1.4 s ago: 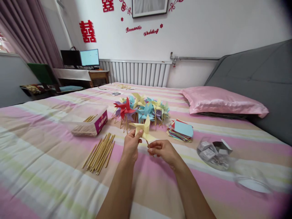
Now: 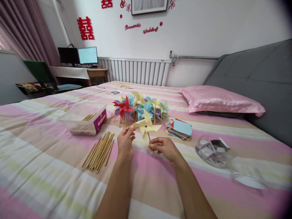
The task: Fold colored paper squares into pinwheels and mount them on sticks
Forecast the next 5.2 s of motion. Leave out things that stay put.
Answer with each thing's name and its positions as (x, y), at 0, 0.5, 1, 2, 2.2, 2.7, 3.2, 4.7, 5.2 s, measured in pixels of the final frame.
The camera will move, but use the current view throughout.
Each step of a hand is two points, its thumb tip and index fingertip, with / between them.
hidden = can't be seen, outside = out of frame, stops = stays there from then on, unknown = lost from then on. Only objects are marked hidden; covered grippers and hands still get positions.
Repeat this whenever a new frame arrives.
yellow paper pinwheel on a stick: (147, 127) (164, 114) (161, 112) (173, 118) (173, 118) (167, 114) (156, 112) (135, 116) (134, 114)
left hand: (135, 126)/(133, 127) (153, 133)/(152, 134) (163, 138)/(163, 138) (165, 144)/(163, 144) (165, 144)/(164, 144) (164, 140)/(163, 141) (159, 136)/(159, 137) (134, 133)/(133, 133) (141, 131)/(139, 132)
right hand: (149, 145)/(150, 144) (158, 131)/(158, 131) (158, 131)/(159, 129) (178, 122)/(178, 122) (178, 123)/(178, 122) (170, 125)/(173, 122) (169, 124)/(167, 126) (164, 132)/(163, 132) (174, 136)/(176, 131)

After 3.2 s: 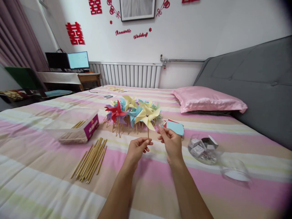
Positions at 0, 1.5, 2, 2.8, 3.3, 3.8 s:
yellow paper pinwheel on a stick: (148, 116) (128, 120) stops
light blue paper square: (176, 127) (176, 127) (176, 127) (178, 128) (174, 129) (164, 127)
left hand: (151, 140)/(152, 140) (128, 138)/(126, 138) (134, 135)/(133, 137) (137, 137)/(136, 138) (138, 138)/(138, 138) (138, 139)/(139, 140)
right hand: (160, 127)/(159, 129) (155, 135)/(155, 135) (167, 138)/(169, 133) (167, 135)/(170, 127) (171, 134)/(174, 128) (171, 132)/(173, 131)

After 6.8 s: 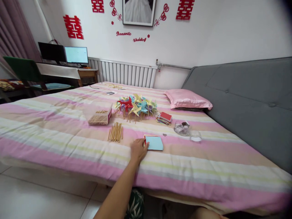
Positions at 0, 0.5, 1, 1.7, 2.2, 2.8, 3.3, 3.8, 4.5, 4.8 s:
small stack of colored paper squares: (153, 143) (156, 142) (158, 140) (154, 142) (154, 141) (146, 140) (146, 138) (155, 146) (160, 146) (159, 145)
light blue paper square: (154, 143) (156, 142) (158, 140) (155, 142) (169, 137) (165, 139) (160, 142) (162, 145) (168, 143) (168, 144)
red paper square with diagonal slits: hidden hidden hidden hidden (154, 140) (146, 141) (148, 141) (153, 145) (159, 147) (158, 147)
left hand: (148, 142)/(147, 139) (148, 142)/(147, 139) (147, 139)/(146, 134) (148, 142)/(146, 134) (151, 141)/(146, 134) (143, 140)/(143, 138) (144, 139)/(145, 138) (149, 144)/(149, 141) (153, 147)/(150, 139) (154, 148)/(151, 141)

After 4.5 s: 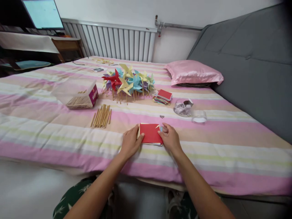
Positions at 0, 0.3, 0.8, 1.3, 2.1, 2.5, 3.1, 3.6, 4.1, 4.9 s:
red paper square with diagonal slits: (151, 133) (150, 133) (150, 133) (159, 130) (151, 140) (151, 143) (147, 143) (148, 149) (151, 148) (154, 151)
left hand: (143, 134)/(140, 125) (144, 135)/(141, 126) (145, 136)/(142, 128) (145, 134)/(143, 128) (149, 135)/(150, 137) (149, 137)/(151, 139) (143, 135)/(146, 137) (145, 139)/(149, 140) (148, 140)/(152, 142) (152, 153)/(153, 155)
right hand: (159, 130)/(162, 123) (154, 135)/(160, 131) (158, 135)/(161, 129) (168, 130)/(166, 130) (161, 138)/(159, 137) (161, 138)/(158, 137) (161, 147)/(157, 143) (160, 152)/(156, 151) (159, 141)/(163, 125) (161, 141)/(159, 138)

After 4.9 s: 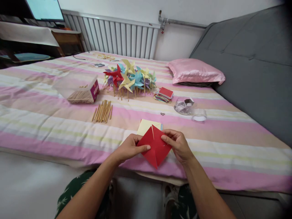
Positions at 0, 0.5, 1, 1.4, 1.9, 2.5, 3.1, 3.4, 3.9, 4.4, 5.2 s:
red paper square with diagonal slits: (154, 146) (157, 134) (149, 145) (148, 144) (149, 143) (150, 143) (151, 145) (151, 144) (149, 138) (151, 140) (150, 141)
left hand: (152, 147)/(154, 150) (136, 124)/(151, 138) (147, 139)/(151, 140) (147, 138)/(150, 138) (149, 140)/(151, 140) (151, 141)/(154, 141) (153, 147)/(153, 144) (153, 145)/(153, 144) (151, 138)/(151, 135) stops
right hand: (162, 137)/(159, 134) (170, 138)/(171, 139) (160, 149)/(160, 150) (159, 152)/(156, 150) (155, 146)/(156, 148) (153, 144)/(156, 147) (154, 143)/(157, 147) (153, 143)/(157, 147) (155, 139)/(162, 122) (154, 138)/(157, 126) (153, 139)/(157, 127)

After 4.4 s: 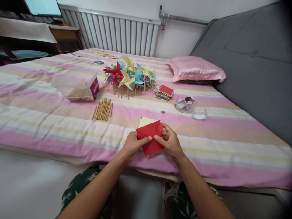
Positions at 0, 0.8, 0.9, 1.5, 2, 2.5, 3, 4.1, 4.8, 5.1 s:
red paper square with diagonal slits: (151, 137) (150, 138) (148, 136) (142, 132) (143, 133) (145, 132) (146, 132) (148, 133) (147, 132) (149, 134)
left hand: (153, 137)/(153, 134) (152, 136)/(152, 133) (150, 134)/(149, 133) (142, 129)/(141, 127) (143, 131)/(143, 131) (146, 132)/(144, 132) (149, 133)/(147, 133) (150, 134)/(148, 132) (146, 131)/(146, 131) (150, 133)/(148, 133)
right hand: (155, 135)/(157, 124) (154, 136)/(157, 124) (155, 135)/(159, 122) (150, 145)/(144, 140) (149, 141)/(148, 141) (151, 136)/(152, 140) (151, 135)/(153, 141) (150, 135)/(153, 141) (151, 135)/(153, 130) (151, 135)/(152, 139)

